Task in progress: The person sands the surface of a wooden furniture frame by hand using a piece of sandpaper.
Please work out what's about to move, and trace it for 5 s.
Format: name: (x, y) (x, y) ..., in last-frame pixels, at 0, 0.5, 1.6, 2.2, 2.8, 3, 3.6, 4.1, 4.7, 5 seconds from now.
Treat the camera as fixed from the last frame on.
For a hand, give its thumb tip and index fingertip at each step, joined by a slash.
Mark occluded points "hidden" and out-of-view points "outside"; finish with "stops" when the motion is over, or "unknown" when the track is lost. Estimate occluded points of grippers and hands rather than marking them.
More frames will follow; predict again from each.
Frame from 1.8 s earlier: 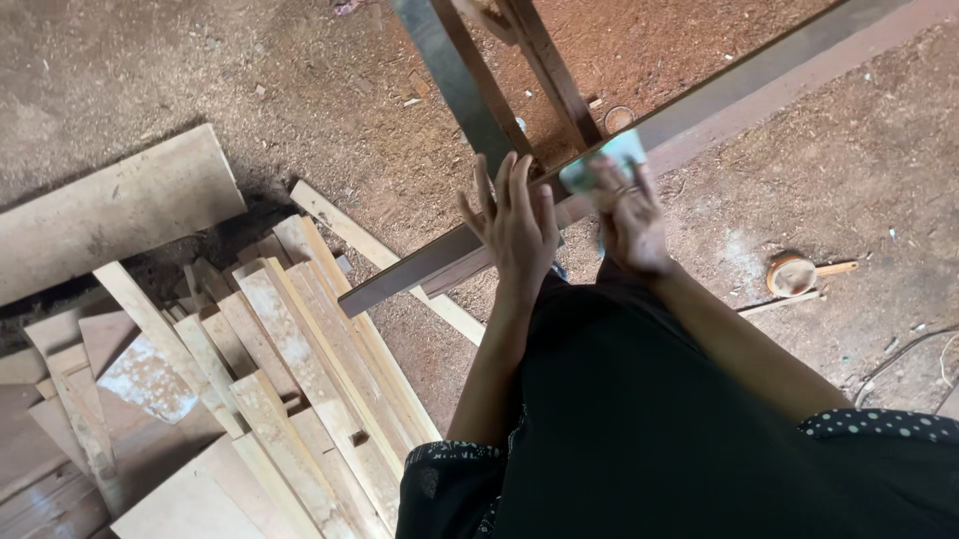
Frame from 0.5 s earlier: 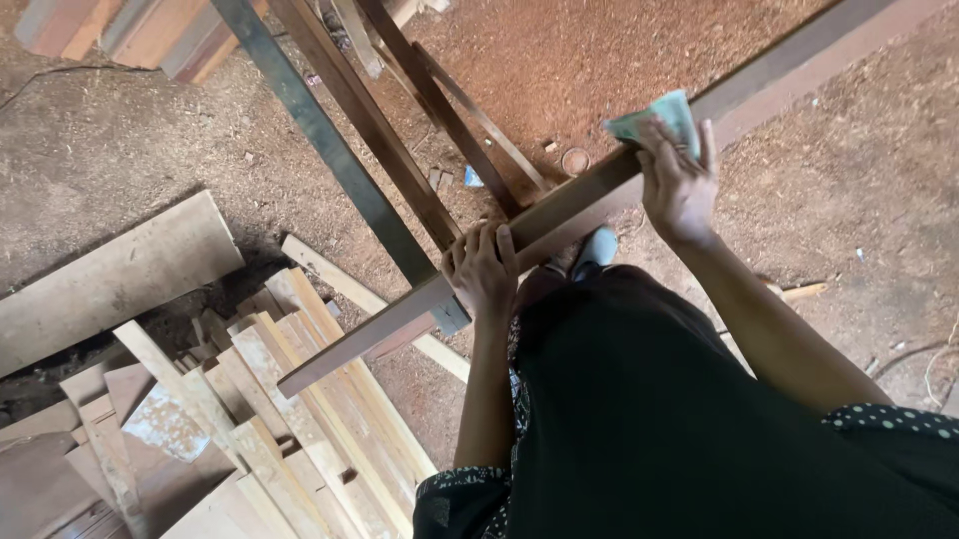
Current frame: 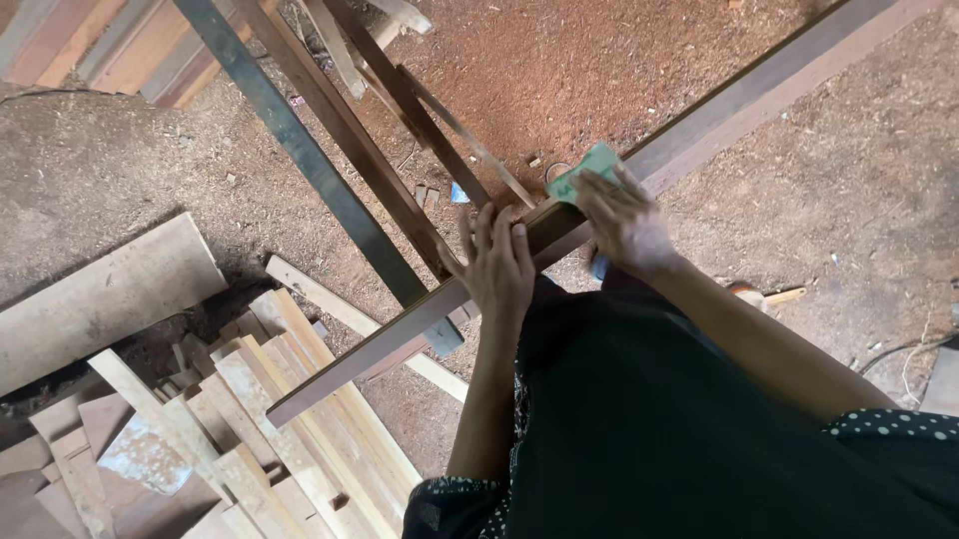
folded green sandpaper: (586, 175) (691, 104) (696, 107) (672, 118) (648, 145) (684, 115) (662, 126) (649, 137) (655, 135) (638, 149)
left hand: (516, 224)/(507, 211) (561, 185)/(560, 198) (560, 190)/(555, 197) (559, 186)/(554, 193) stops
right hand: (590, 197)/(576, 186) (653, 141)/(652, 127) (689, 124)/(681, 112) (688, 153)/(646, 154) (651, 165)/(639, 156) (675, 138)/(651, 133) (657, 160)/(654, 161) (654, 165)/(647, 168) (652, 163)/(650, 172) (644, 176)/(634, 175)

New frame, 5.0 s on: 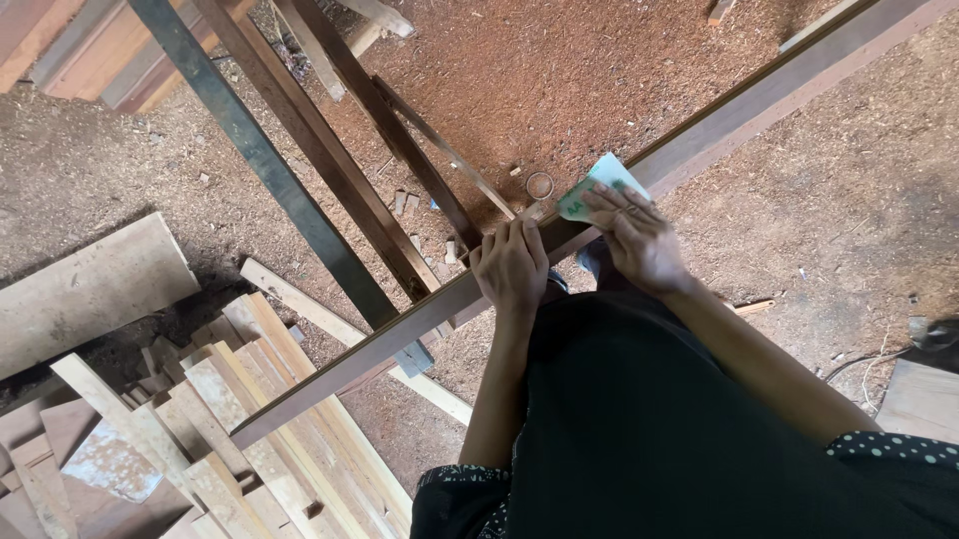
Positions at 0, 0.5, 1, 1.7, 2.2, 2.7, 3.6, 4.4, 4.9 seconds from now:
folded green sandpaper: (602, 189) (658, 149) (594, 211) (583, 209) (636, 165) (615, 187) (579, 218) (617, 177) (612, 182)
right hand: (608, 215)/(599, 213) (645, 184)/(626, 177) (603, 233)/(596, 216) (600, 226)/(575, 213) (631, 200)/(624, 192) (608, 225)/(607, 222) (585, 252)/(586, 247) (619, 204)/(615, 199) (614, 208)/(595, 200)

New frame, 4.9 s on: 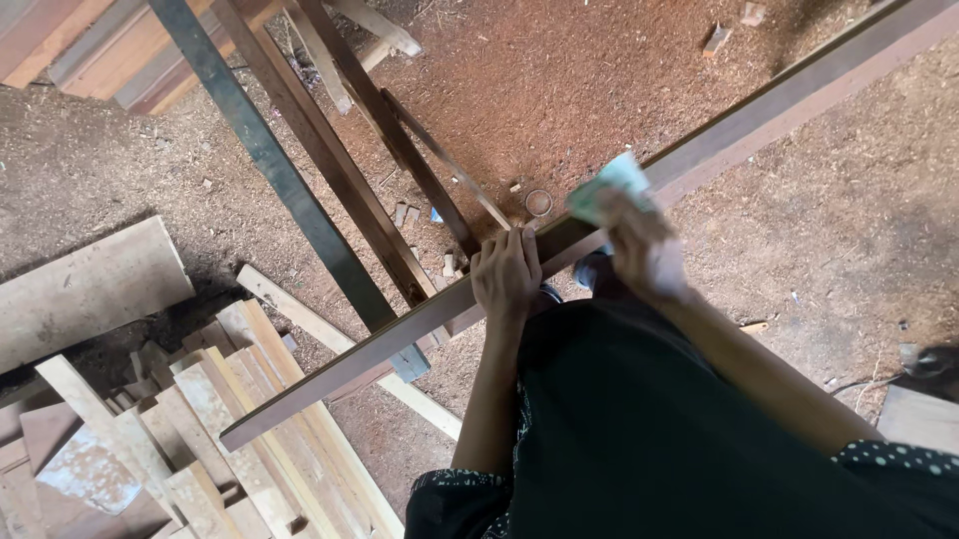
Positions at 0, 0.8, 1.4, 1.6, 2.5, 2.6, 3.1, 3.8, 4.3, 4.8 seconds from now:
folded green sandpaper: (611, 187) (601, 203) (586, 210) (652, 155) (670, 149) (661, 162) (647, 184) (655, 160) (679, 131) (634, 167)
left hand: (529, 230)/(522, 238) (526, 232)/(521, 236) (527, 230)/(522, 239) (527, 228)/(521, 234) (528, 230)/(520, 235) (529, 230)/(521, 235) (569, 215)/(552, 209) (568, 208)/(553, 217) stops
right hand: (613, 212)/(594, 204) (605, 228)/(596, 217) (607, 233)/(590, 227) (644, 187)/(644, 176) (649, 179)/(636, 168) (654, 183)/(645, 166) (651, 207)/(641, 198) (655, 198)/(653, 186) (669, 166)/(666, 169) (647, 206)/(641, 197)

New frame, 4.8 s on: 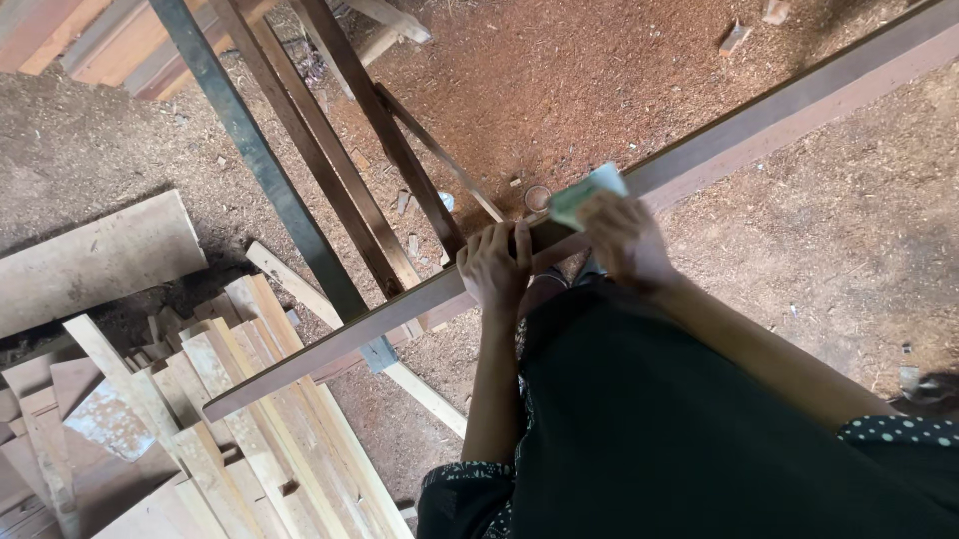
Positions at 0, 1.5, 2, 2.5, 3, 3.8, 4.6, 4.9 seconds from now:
folded green sandpaper: (589, 195) (621, 177) (625, 181) (605, 190) (617, 180) (589, 198) (640, 159) (636, 162)
right hand: (599, 234)/(594, 225) (628, 204)/(613, 199) (618, 214)/(616, 217) (622, 199)/(618, 203) (610, 213)/(609, 214) (601, 229)/(595, 222) (631, 189)/(627, 195) (631, 196)/(634, 193)

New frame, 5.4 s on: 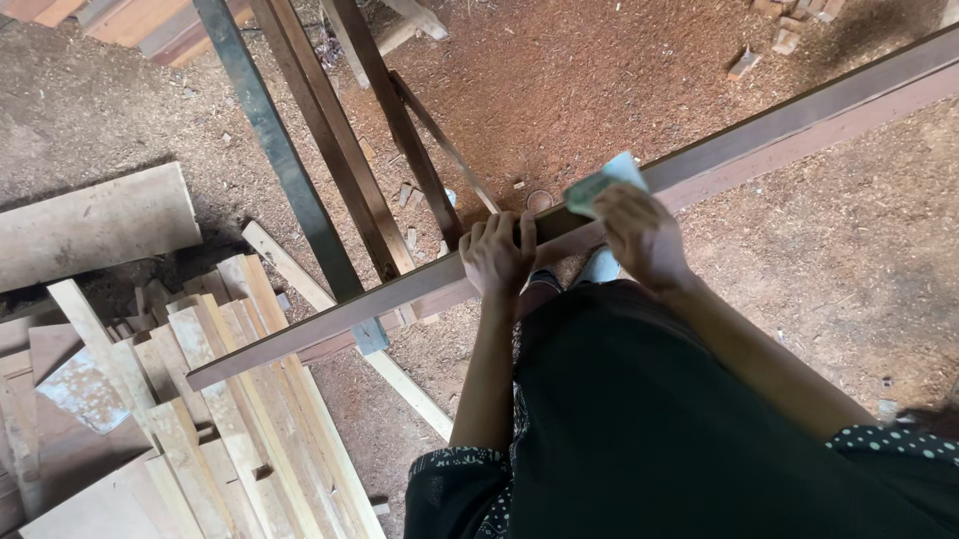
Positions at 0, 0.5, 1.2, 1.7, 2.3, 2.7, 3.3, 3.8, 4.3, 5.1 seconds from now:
folded green sandpaper: (605, 184) (668, 152) (658, 160) (596, 192) (646, 161) (607, 178) (612, 176) (603, 186) (626, 185) (707, 138)
left hand: (527, 215)/(519, 224) (526, 215)/(516, 227) (524, 217)/(517, 224) (526, 216)/(518, 225) (524, 216)/(519, 226) (524, 214)/(516, 224) (521, 214)/(516, 220) (522, 217)/(518, 225) (534, 224)/(517, 216) (541, 233)/(524, 211)
right hand: (612, 209)/(606, 209) (654, 179)/(647, 184) (648, 182)/(639, 186) (594, 217)/(594, 219) (630, 191)/(629, 195) (611, 200)/(604, 195) (601, 200)/(595, 197) (605, 221)/(603, 220) (627, 217)/(627, 217) (680, 161)/(668, 163)

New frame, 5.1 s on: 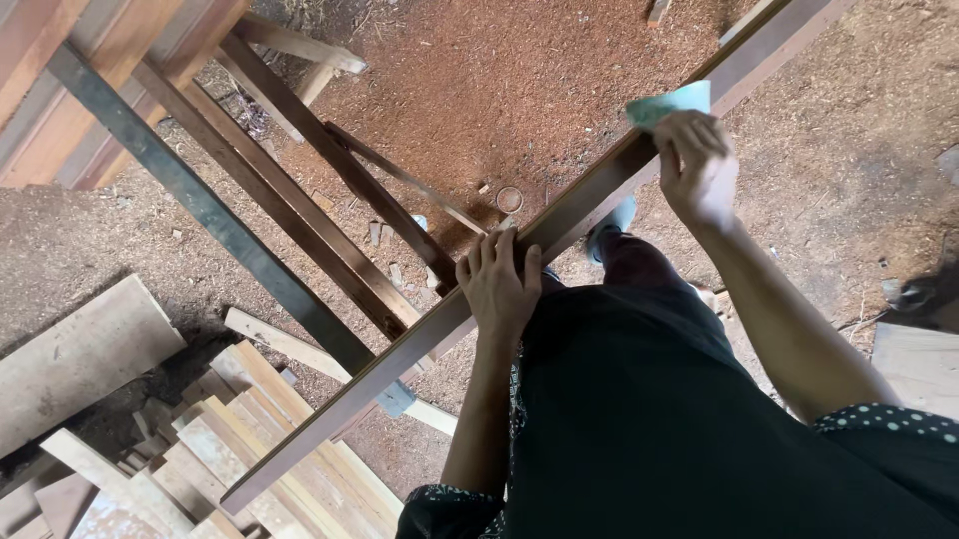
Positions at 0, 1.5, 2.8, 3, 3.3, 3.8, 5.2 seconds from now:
folded green sandpaper: (670, 105) (724, 56) (731, 43) (668, 103) (660, 100) (719, 55) (765, 42)
left hand: (534, 247)/(509, 230) (599, 160)/(578, 161) (598, 150)/(586, 174) (622, 149)/(593, 163) (609, 142)/(592, 158) (601, 149)/(588, 174) (606, 141)/(588, 164)
right hand: (650, 136)/(638, 141) (715, 98)/(701, 98) (723, 68)/(717, 72) (678, 127)/(663, 128) (667, 142)/(659, 133) (706, 83)/(695, 80) (754, 73)/(747, 70)

